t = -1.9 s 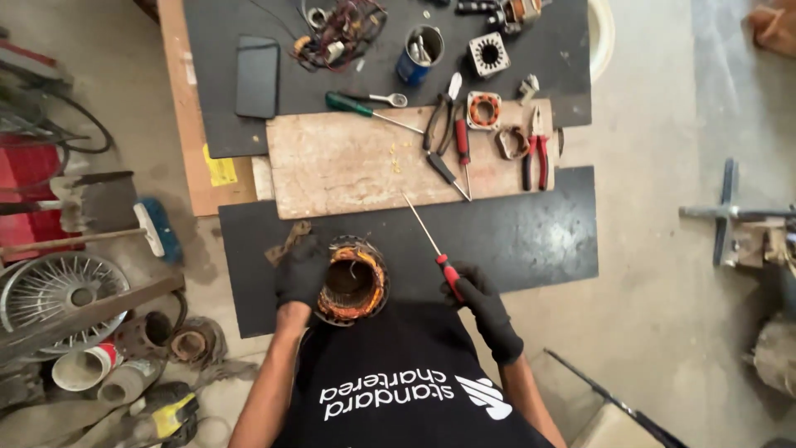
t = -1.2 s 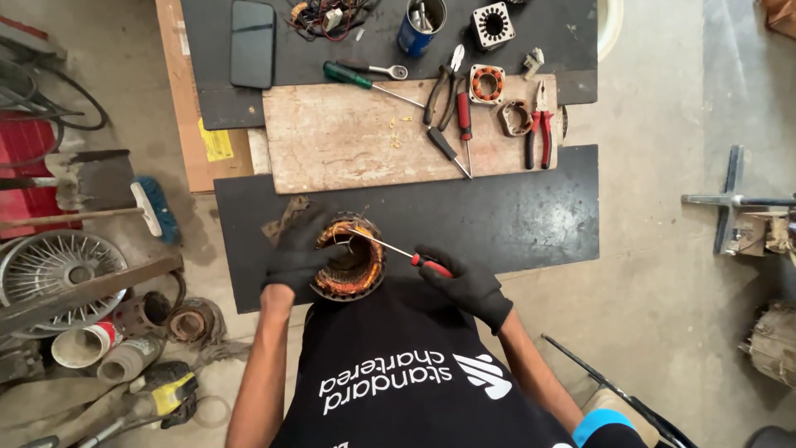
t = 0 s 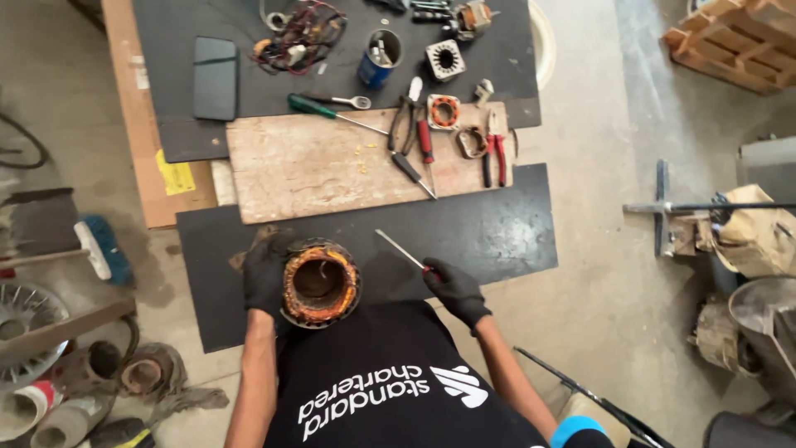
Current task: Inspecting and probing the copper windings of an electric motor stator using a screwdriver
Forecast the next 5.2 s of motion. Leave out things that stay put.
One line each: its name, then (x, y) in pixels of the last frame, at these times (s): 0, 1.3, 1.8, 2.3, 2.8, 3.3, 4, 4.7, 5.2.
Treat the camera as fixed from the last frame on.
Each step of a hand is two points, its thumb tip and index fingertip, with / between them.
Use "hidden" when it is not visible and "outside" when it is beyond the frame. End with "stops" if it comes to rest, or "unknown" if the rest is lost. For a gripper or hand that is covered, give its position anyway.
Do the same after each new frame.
red-handled long screwdriver: (414, 260) (361, 326) (358, 355) (359, 362) (365, 337) (372, 313) (377, 317) (377, 316) (381, 299)
left hand: (267, 242)/(280, 233) (257, 281)/(269, 270) (269, 291)/(268, 270) (271, 277)/(269, 256) (285, 256)/(286, 243) (284, 256)/(284, 242) (286, 255)/(287, 243) (282, 246)/(285, 249) (286, 244)/(282, 238)
right hand: (423, 274)/(424, 261) (378, 343)/(373, 323) (378, 379)/(367, 355) (375, 381)/(367, 360) (379, 334)/(374, 335) (381, 307)/(387, 312) (391, 317)/(392, 318) (378, 306)/(400, 312) (391, 297)/(385, 291)

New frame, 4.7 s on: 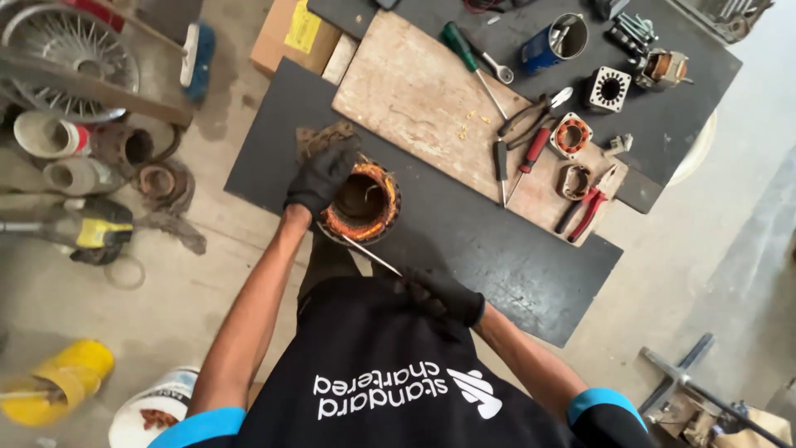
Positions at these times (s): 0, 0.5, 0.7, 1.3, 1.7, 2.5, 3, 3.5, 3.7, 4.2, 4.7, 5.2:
red-handled long screwdriver: (391, 269) (398, 261) (396, 255) (400, 260) (403, 261) (399, 255) (395, 262) (424, 243) (437, 235) (423, 244) (413, 265) (400, 268)
left hand: (357, 149)/(356, 154) (360, 150)/(358, 145) (363, 145)/(361, 141) (360, 149)/(362, 144) (361, 148)/(363, 140) (359, 143)/(363, 136) (356, 143)/(363, 135) (327, 143)/(332, 144) (185, 119)/(236, 124) (208, 152)/(233, 165) (248, 180)/(260, 193) (345, 237)/(337, 235)
right hand: (398, 260)/(412, 281) (409, 264)/(405, 257) (413, 267)/(410, 263) (405, 267)/(410, 278) (403, 271)/(407, 273) (401, 261)/(411, 269) (392, 272)/(401, 272) (435, 256)/(434, 266) (434, 254)/(438, 261) (427, 264)/(432, 269) (412, 282)/(424, 278) (407, 284)/(406, 263)

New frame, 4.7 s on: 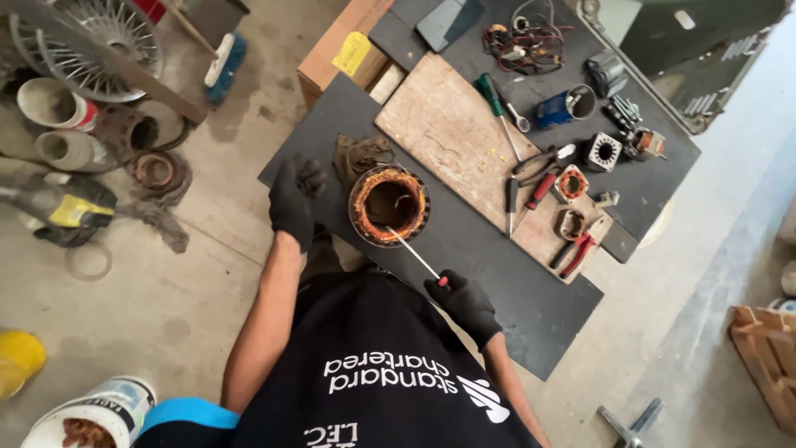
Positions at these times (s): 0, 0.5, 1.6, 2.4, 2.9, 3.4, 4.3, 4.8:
red-handled long screwdriver: (429, 269) (421, 267) (401, 265) (402, 279) (382, 274) (379, 275) (405, 278) (415, 277)
left hand: (295, 164)/(303, 178) (371, 233)/(362, 232) (370, 240)/(353, 192) (405, 167)/(406, 142) (437, 206)/(429, 196) (445, 198)/(428, 194) (440, 202)/(432, 195) (441, 209)/(434, 199)
right hand: (428, 284)/(437, 283) (427, 283)/(427, 264) (415, 290)/(411, 270) (403, 298)/(406, 281) (373, 301)/(382, 281) (379, 304)/(384, 284) (414, 277)/(401, 280) (419, 278)/(415, 293)

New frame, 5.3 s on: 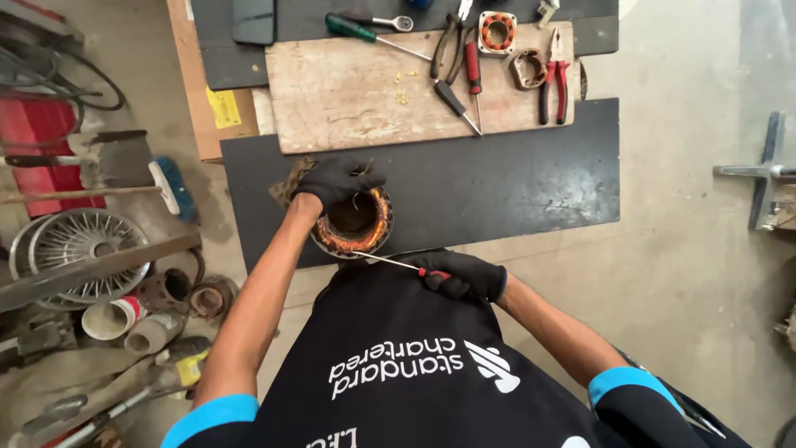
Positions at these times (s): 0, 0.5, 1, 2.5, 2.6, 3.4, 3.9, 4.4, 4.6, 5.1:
red-handled long screwdriver: (408, 266) (408, 260) (411, 247) (410, 252) (411, 253) (427, 248) (434, 239) (443, 242) (444, 242) (441, 232)
left hand: (384, 179)/(374, 170) (384, 177)/(372, 169) (388, 181)/(376, 173) (389, 182)/(379, 170) (387, 179)/(380, 167) (357, 177)/(347, 175) (355, 242)/(343, 241) (356, 221)/(350, 218) (361, 248)/(359, 220) (364, 228)/(356, 225)
right hand: (413, 264)/(423, 276) (419, 248)/(433, 267) (419, 260)/(423, 246) (416, 266)/(417, 262) (414, 255)/(423, 248) (424, 260)/(431, 251) (434, 247)/(449, 255) (439, 250)/(455, 262) (437, 251)/(454, 263) (438, 243)/(455, 252)

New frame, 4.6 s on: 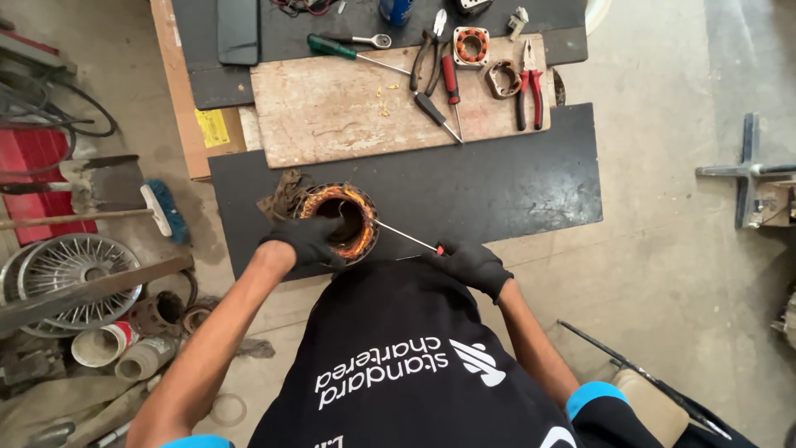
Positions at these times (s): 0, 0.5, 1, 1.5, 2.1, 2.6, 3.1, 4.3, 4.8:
red-handled long screwdriver: (427, 245) (422, 237) (418, 222) (420, 224) (383, 286) (376, 280) (365, 287) (380, 258) (456, 222)
left hand: (347, 257)/(344, 230) (351, 239)/(343, 237) (348, 235)/(342, 228) (340, 241)/(335, 242) (337, 194)/(341, 185) (288, 241)/(284, 219) (339, 260)/(301, 201) (272, 194)/(265, 181) (231, 36)/(217, 36)
right hand: (420, 254)/(438, 266) (421, 247)/(439, 256) (418, 233)/(435, 241) (421, 236)/(437, 242) (394, 292)/(389, 274) (387, 312)/(395, 286) (380, 312)/(379, 292) (395, 274)/(397, 262) (456, 242)/(461, 230)

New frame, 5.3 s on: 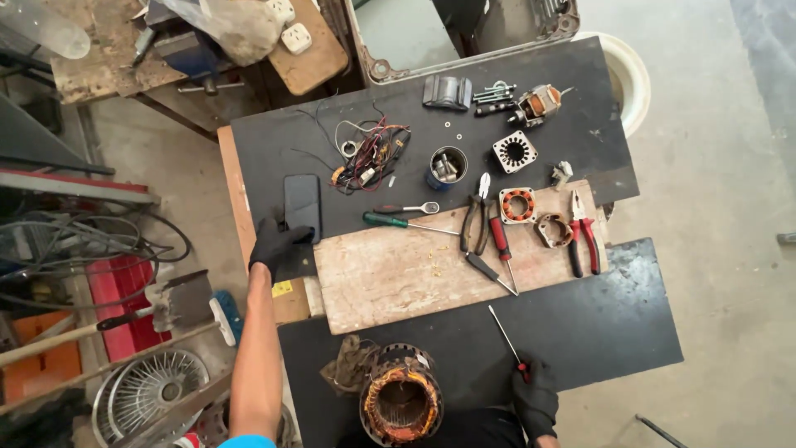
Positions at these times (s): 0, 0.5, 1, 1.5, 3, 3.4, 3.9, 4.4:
red-handled long screwdriver: (515, 353) (513, 350) (512, 351) (513, 353) (525, 410) stops
left hand: (310, 226)/(290, 212) (310, 230)/(289, 208) (307, 225)/(300, 204) (308, 227)/(300, 211) (442, 352)/(449, 338) (434, 326)/(440, 329) (431, 333)/(430, 317) (357, 345)/(381, 357)
right hand: (517, 373)/(521, 355) (515, 371)/(519, 349) (516, 373)/(525, 352) (516, 377)/(526, 359) (450, 364)/(460, 320) (457, 370)/(454, 344) unknown

